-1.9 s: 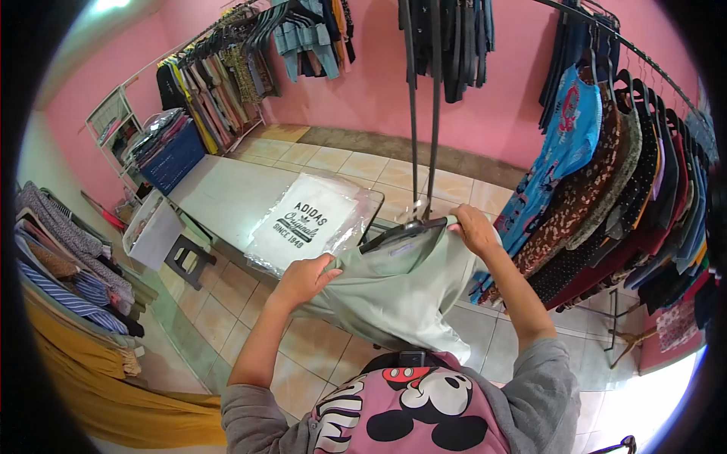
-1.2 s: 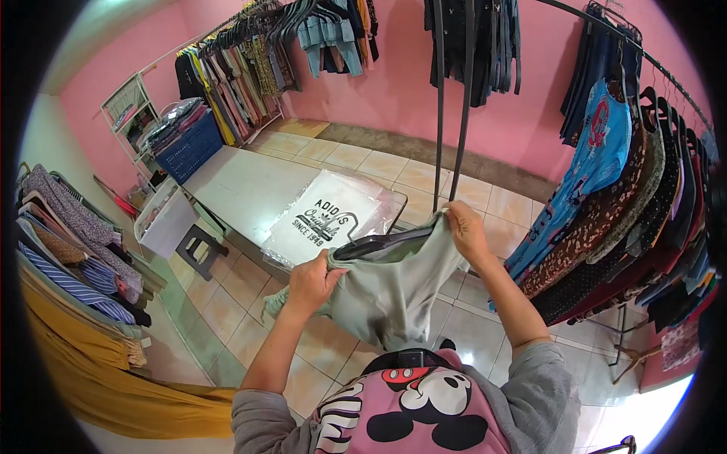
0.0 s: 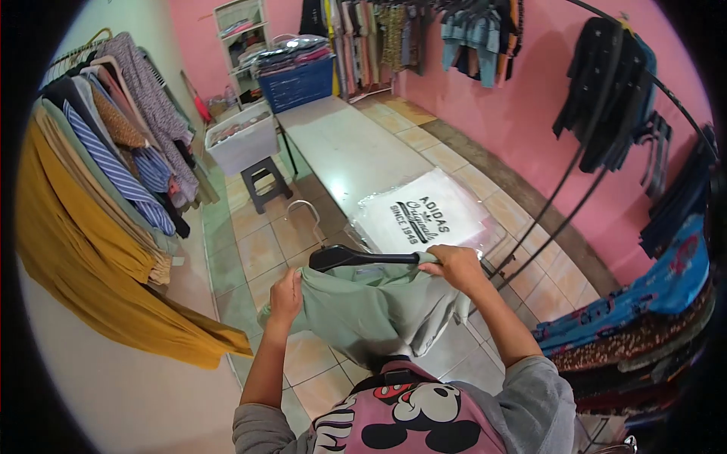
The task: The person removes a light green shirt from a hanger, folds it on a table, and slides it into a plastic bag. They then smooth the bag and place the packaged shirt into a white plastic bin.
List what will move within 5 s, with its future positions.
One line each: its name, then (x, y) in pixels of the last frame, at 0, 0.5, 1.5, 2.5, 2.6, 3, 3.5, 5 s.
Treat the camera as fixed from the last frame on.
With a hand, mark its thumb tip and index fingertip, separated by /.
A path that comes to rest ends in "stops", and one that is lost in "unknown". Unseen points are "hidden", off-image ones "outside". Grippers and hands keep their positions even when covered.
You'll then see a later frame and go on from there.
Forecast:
light green shirt: (363, 309) (313, 240) (264, 152) (338, 134) (341, 141) (335, 138) (335, 150) (335, 131)
black clothes hanger: (335, 255) (308, 208) (299, 132) (393, 110) (395, 121) (388, 136) stops
left hand: (300, 273)/(298, 275) (251, 216)/(248, 225) (249, 139)/(243, 132) (294, 132)/(293, 135) (296, 135)/(294, 138) (292, 140)/(292, 140) (290, 140)/(288, 139) (318, 109)/(319, 108)
right hand: (421, 267)/(432, 254) (335, 205)/(346, 201) (293, 128)/(301, 119) (392, 120)/(400, 119) (394, 131)/(400, 131) (352, 162)/(364, 158) (319, 206)/(323, 207) (377, 152)/(386, 153)

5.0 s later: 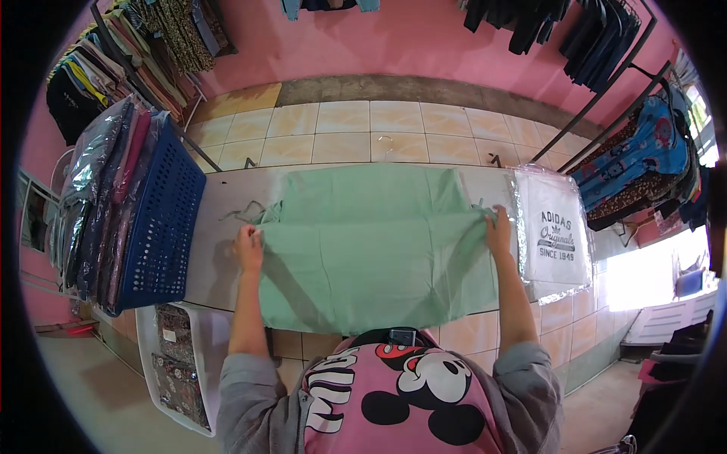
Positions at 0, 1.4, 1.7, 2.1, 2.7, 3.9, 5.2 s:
light green shirt: (375, 244) (375, 237) (375, 237) (375, 239) (374, 239) (370, 260) (374, 254)
left hand: (260, 231)/(252, 228) (361, 301)/(358, 294) (361, 303)/(360, 297) (362, 307)/(361, 299) (365, 302)/(359, 298) (360, 316)/(364, 300) (380, 313)/(378, 297)
right hand: (486, 219)/(493, 211) (414, 295)/(415, 292) (412, 297)/(413, 290) (404, 303)/(403, 296) (395, 307)/(403, 298) (412, 318)/(399, 297) (419, 281)/(419, 259)

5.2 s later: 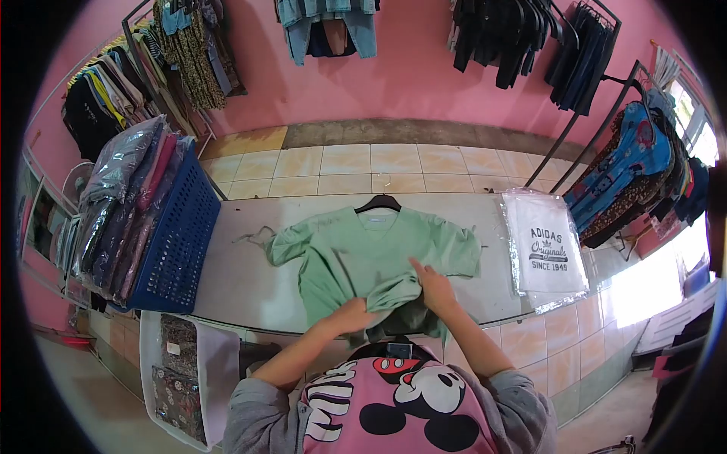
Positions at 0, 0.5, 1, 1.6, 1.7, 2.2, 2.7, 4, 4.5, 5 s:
light green shirt: (375, 267) (378, 264) (382, 267) (389, 273) (388, 275) (394, 270) (397, 272) (398, 254) (373, 228) (371, 251)
black clothes hanger: (382, 201) (382, 201) (382, 208) (386, 229) (384, 231) (388, 236) (380, 238) hidden (482, 270) (552, 196)
left hand: (381, 318)/(379, 306) (383, 302)/(383, 286) (377, 288)/(381, 279) (393, 269)/(393, 263) (395, 260)/(394, 254) (404, 277)/(408, 256) (401, 281)/(406, 257) (373, 155)/(379, 153) (216, 138)/(229, 131) (221, 184)/(225, 182)
right hand: (417, 291)/(416, 272) (412, 291)/(410, 278) (415, 288)/(408, 272) (443, 244)/(445, 227) (426, 277)/(420, 268) (424, 266)/(424, 252) (447, 262)/(447, 246) (458, 297)/(458, 280) (506, 295)/(504, 281) (584, 273)/(584, 265)

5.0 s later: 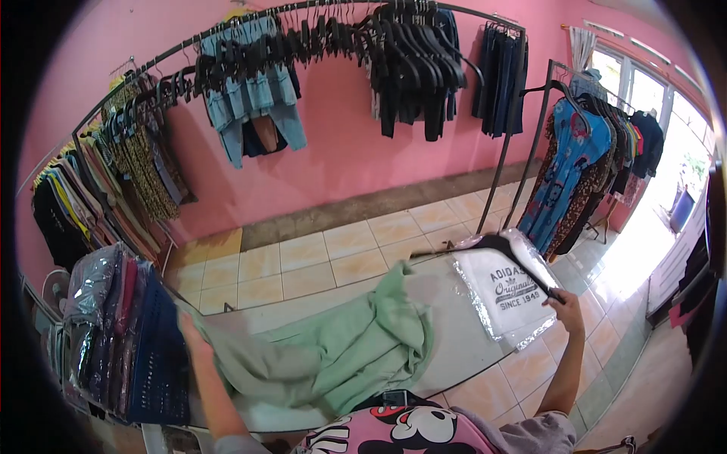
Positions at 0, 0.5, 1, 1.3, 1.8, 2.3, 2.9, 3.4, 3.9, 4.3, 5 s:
light green shirt: (335, 346) (339, 346) (337, 344) (337, 352) (324, 355) (322, 361) (310, 366) (298, 346) (333, 360) (281, 246) (287, 351)
black clothes hanger: (495, 242) (509, 63) (454, 30) (447, 33) hidden hidden hidden hidden hidden hidden hidden
left hand: (183, 311)/(187, 306) (317, 372)/(311, 362) (317, 377)/(312, 370) (319, 378)/(312, 370) (330, 361)/(323, 349) (287, 397)/(281, 389) (205, 384)/(206, 383) (178, 345)/(173, 335) (208, 355)/(207, 345) (144, 268)/(143, 256) (294, 398)/(293, 380)
right hand: (549, 302)/(547, 293) (538, 122)/(545, 111) (478, 58)/(482, 51) (480, 65)/(482, 57) (375, 298)/(367, 275) (382, 349)/(369, 352) (350, 296)/(339, 291) (410, 264)/(391, 231) (434, 263)/(426, 259) (487, 225)/(483, 208) (316, 401)/(293, 365)

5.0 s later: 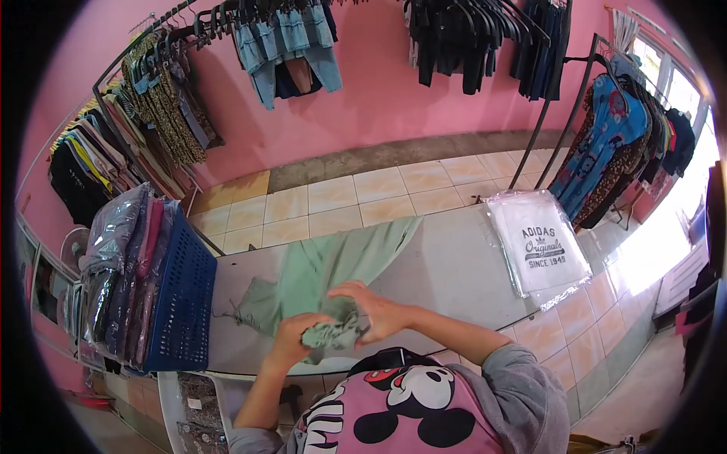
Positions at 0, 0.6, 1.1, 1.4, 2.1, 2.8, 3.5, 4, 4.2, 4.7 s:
light green shirt: (327, 284) (274, 304) (361, 288) (359, 294) (364, 295) (362, 297) (355, 294) (353, 294) (348, 294) (363, 296)
left hand: (328, 336)/(329, 316) (122, 353)/(115, 343) (163, 381)/(156, 369) (176, 387)/(173, 378) (177, 399)/(173, 390) (177, 401)/(175, 394) (175, 372)/(175, 369) (168, 373)/(168, 364) (161, 376)/(158, 367) (191, 316)/(193, 311)
right hand: (353, 339)/(334, 298) (417, 251)/(410, 246) (467, 310)/(461, 308) (478, 311)/(473, 305) (461, 268)/(462, 273) (435, 318)/(425, 309) (434, 309)/(429, 308) (427, 312)/(424, 309) (448, 296)/(448, 288) (519, 211)/(513, 197)

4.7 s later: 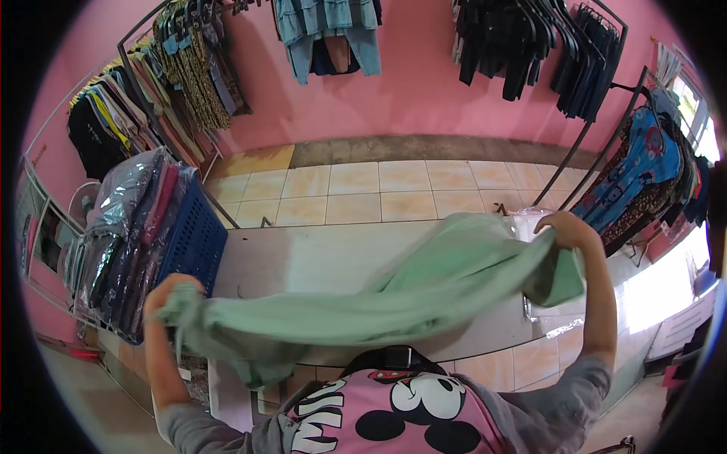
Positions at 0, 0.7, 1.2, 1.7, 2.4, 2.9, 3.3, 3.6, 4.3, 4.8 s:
light green shirt: (381, 304) (387, 198) (369, 283) (366, 297) (372, 303) (367, 283) (360, 284) (363, 302) (367, 304) (370, 302)
left hand: (193, 297)/(195, 291) (173, 231)/(176, 227) (224, 333)/(231, 329) (218, 351)/(225, 344) (204, 348)/(203, 341) (245, 313)/(230, 305) (222, 318)/(217, 314) (223, 327)/(217, 325) (247, 332)/(232, 321) (233, 304)/(218, 307)
right hand: (549, 237)/(546, 221) (606, 235)/(605, 219) (533, 324)/(524, 314) (532, 339)/(523, 332) (532, 342)/(528, 337) (482, 326)/(478, 288) (505, 316)/(490, 297) (509, 339)/(497, 317) (511, 345)/(507, 322) (489, 312)/(488, 294)

